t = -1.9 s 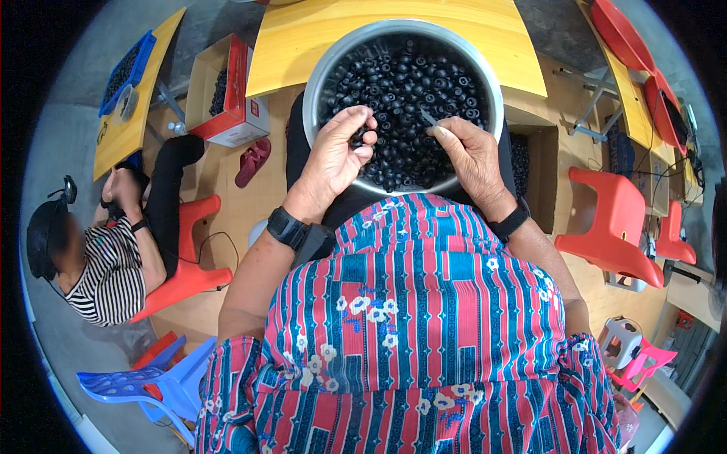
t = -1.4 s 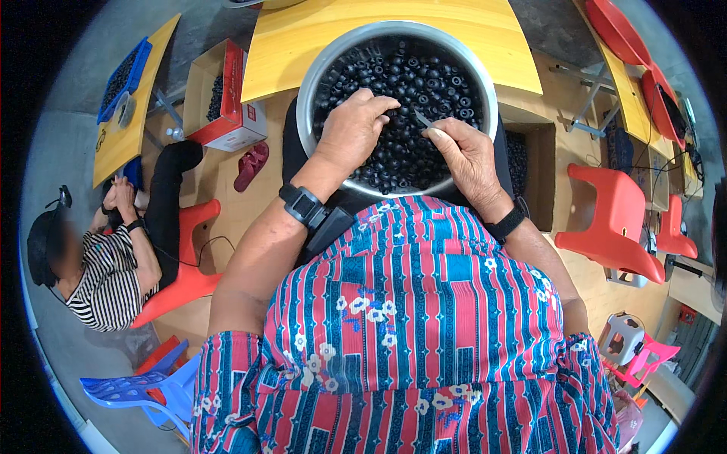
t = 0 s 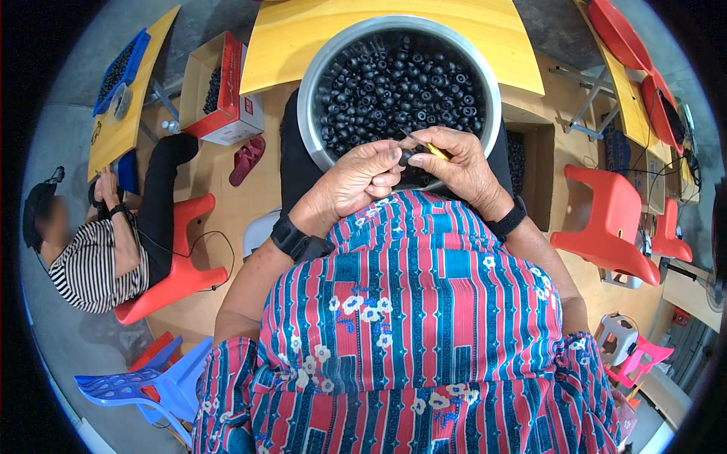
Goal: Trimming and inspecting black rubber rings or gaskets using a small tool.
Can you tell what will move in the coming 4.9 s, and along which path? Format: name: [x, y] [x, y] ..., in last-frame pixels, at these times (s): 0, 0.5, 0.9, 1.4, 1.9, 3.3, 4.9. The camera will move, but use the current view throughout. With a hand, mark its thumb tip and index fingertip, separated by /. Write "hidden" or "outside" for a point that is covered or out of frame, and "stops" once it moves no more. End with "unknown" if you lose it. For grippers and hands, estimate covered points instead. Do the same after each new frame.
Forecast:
small yellow-handled knife: [431, 148] [429, 147] [428, 143] [416, 154] [417, 153] [412, 161] [444, 122]
black rubber ring: [407, 154] [409, 152] [398, 146] [397, 145] [396, 145] [388, 141] hidden
left hand: [392, 148]/[407, 151] [397, 148]/[408, 149] [390, 139]/[403, 143] [390, 140]/[403, 146] [389, 143]/[402, 146] [382, 143]/[392, 138] [368, 131]/[378, 118]
right hand: [412, 163]/[409, 143] [409, 162]/[407, 141] [420, 157]/[422, 141] [412, 163]/[417, 153] [411, 163]/[419, 154] [409, 167]/[392, 136] [429, 127]/[433, 111]

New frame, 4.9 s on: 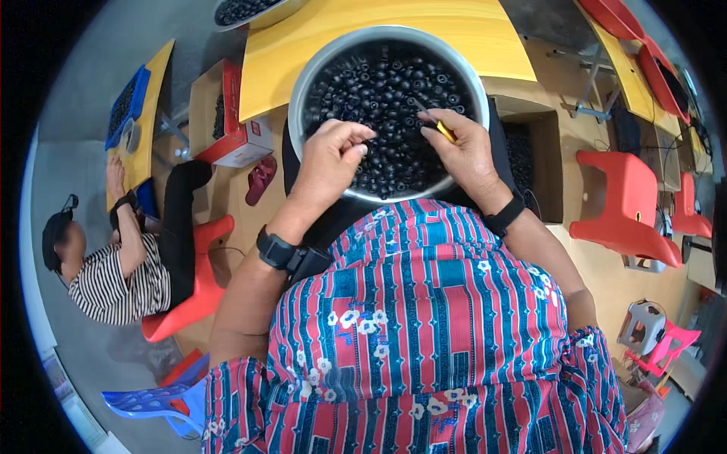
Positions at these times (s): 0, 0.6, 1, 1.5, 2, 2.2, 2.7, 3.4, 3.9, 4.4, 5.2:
small yellow-handled knife: [438, 125] [438, 128] [426, 148] [429, 144] [414, 160] [414, 159] [415, 158] [409, 151] [427, 143] [425, 147] [412, 160]
black rubber ring: hidden [373, 149] [403, 154] [394, 154] [391, 153] [391, 153] [392, 155] [391, 156] [392, 154] [390, 155] [386, 154]
left hand: [363, 145]/[371, 131] [372, 153]/[372, 138] [392, 153]/[409, 145] [383, 152]/[400, 148] [382, 154]/[394, 148] [383, 154]/[395, 148] [385, 154]/[398, 153] [386, 156]/[396, 153] [384, 154]/[396, 150] [383, 149]/[398, 153] [376, 148]/[393, 154]
right hand: [424, 132]/[427, 116] [426, 137]/[424, 121] [407, 167]/[404, 141] [414, 155]/[411, 139] [410, 172]/[414, 157] [411, 171]/[415, 157] [412, 168]/[415, 157] [412, 159]/[419, 156] [409, 155]/[408, 141] [410, 162]/[409, 146] [409, 171]/[413, 158]

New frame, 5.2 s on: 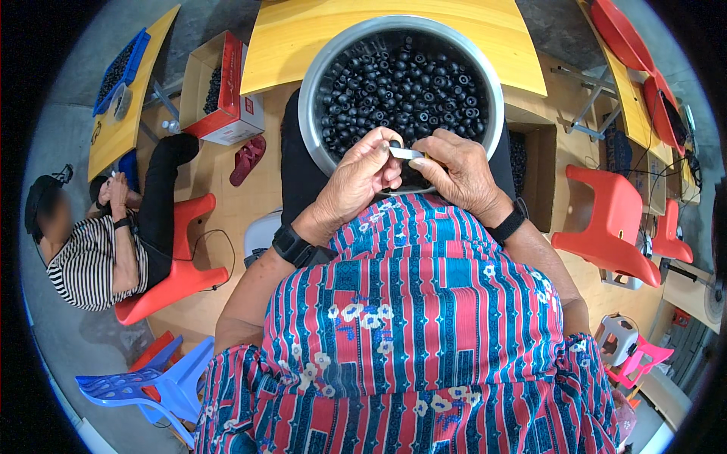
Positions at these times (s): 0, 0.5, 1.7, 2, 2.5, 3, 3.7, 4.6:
small yellow-handled knife: [418, 154] [421, 133] [421, 163] [433, 142] [454, 125] [452, 126] [437, 139] [431, 136]
left hand: [385, 138]/[400, 147] [388, 141]/[401, 150] [391, 144]/[407, 149] [377, 138]/[391, 139] [379, 185]/[392, 170] [387, 192]/[396, 181] [387, 137]/[398, 137] [390, 141]/[404, 146]
right hand: [414, 165]/[419, 153] [422, 142]/[425, 137] [416, 163]/[409, 146] [419, 148]/[417, 127] [435, 128]/[433, 116] [432, 130]/[430, 117] [415, 151]/[415, 130] [424, 148]/[422, 138]

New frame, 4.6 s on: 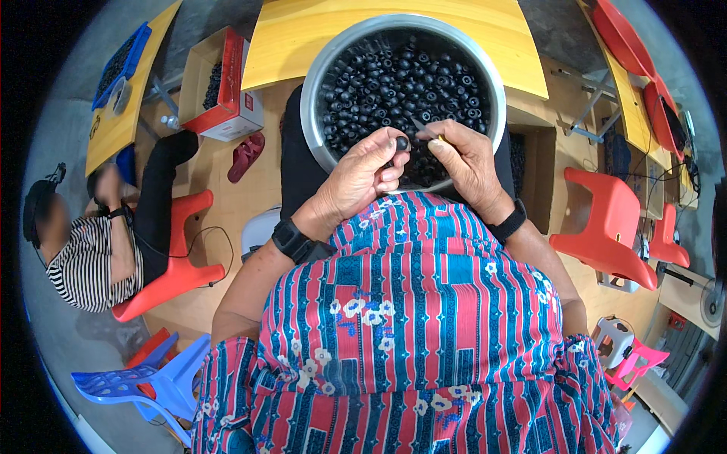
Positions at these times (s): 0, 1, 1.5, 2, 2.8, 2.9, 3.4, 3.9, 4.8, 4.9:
small yellow-handled knife: [433, 135] [421, 153] [421, 153] [434, 143] [422, 157] [429, 146] [452, 127] [454, 127] [435, 140] [435, 140]
left hand: [392, 139]/[406, 145] [391, 140]/[404, 144] [391, 143]/[402, 147] [389, 139]/[403, 144] [390, 143]/[403, 145] [387, 143]/[401, 147] [378, 140]/[385, 133] [400, 153]/[403, 137] [394, 136]/[411, 138] [396, 137]/[413, 140]
right hand: [426, 146]/[424, 137] [416, 163]/[421, 151] [417, 160]/[421, 152] [417, 154]/[418, 132] [411, 167]/[403, 138] [415, 158]/[413, 129] [434, 132]/[435, 113] [437, 131]/[435, 111] [413, 155]/[413, 131] [414, 154]/[414, 131]

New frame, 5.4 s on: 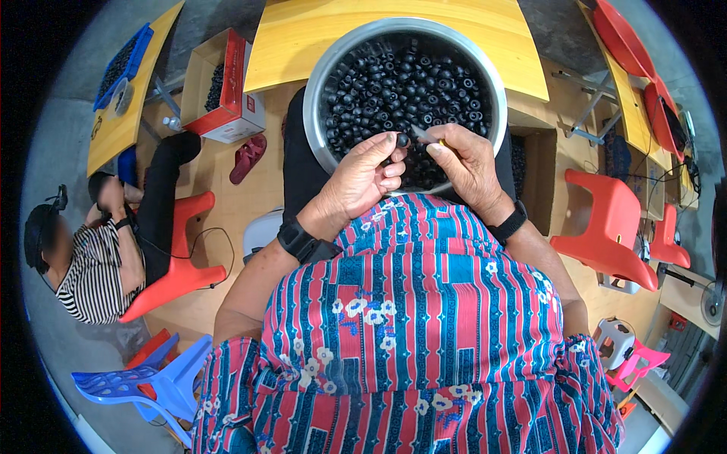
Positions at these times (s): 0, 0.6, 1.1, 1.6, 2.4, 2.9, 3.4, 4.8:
small yellow-handled knife: [432, 138] [424, 151] [423, 152] [435, 136] [418, 157] [420, 153] [421, 152] [441, 125]
right hand: [425, 152]/[426, 137] [418, 159]/[419, 146] [417, 160]/[419, 147] [424, 143]/[422, 132] [409, 168]/[404, 136] [417, 159]/[420, 147] [417, 159]/[421, 147] [441, 135]/[441, 135]

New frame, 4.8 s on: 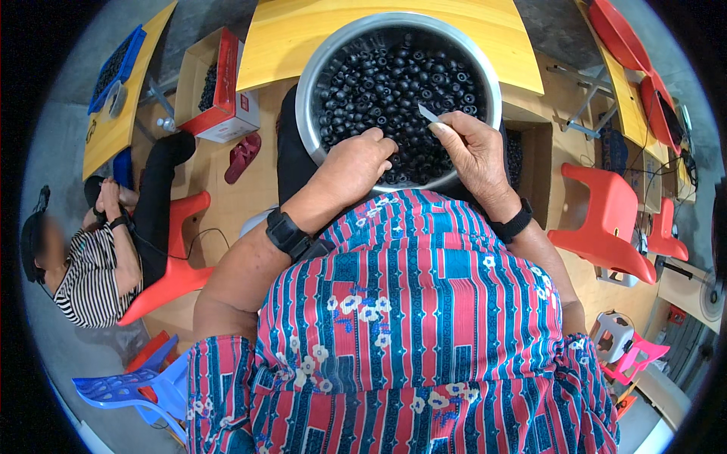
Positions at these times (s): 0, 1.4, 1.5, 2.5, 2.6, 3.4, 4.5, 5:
small yellow-handled knife: [435, 119] [428, 145] [428, 145] [417, 150] [417, 148] [416, 148] [413, 155] [432, 130]
black rubber ring: hidden [408, 146] [407, 146] [395, 139] [394, 138] stops
left hand: [389, 165]/[394, 149] [398, 146]/[408, 154] [399, 146]/[409, 154] [384, 137]/[399, 141] [383, 135]/[397, 141] [383, 133]/[397, 140] [383, 141]/[398, 135] [378, 136]/[394, 139]
right hand: [436, 129]/[436, 129] [409, 157]/[405, 133] [408, 157]/[405, 132] [413, 160]/[416, 151] [414, 159]/[417, 149] [412, 158]/[418, 148] [405, 164]/[394, 130] [418, 140]/[418, 113]

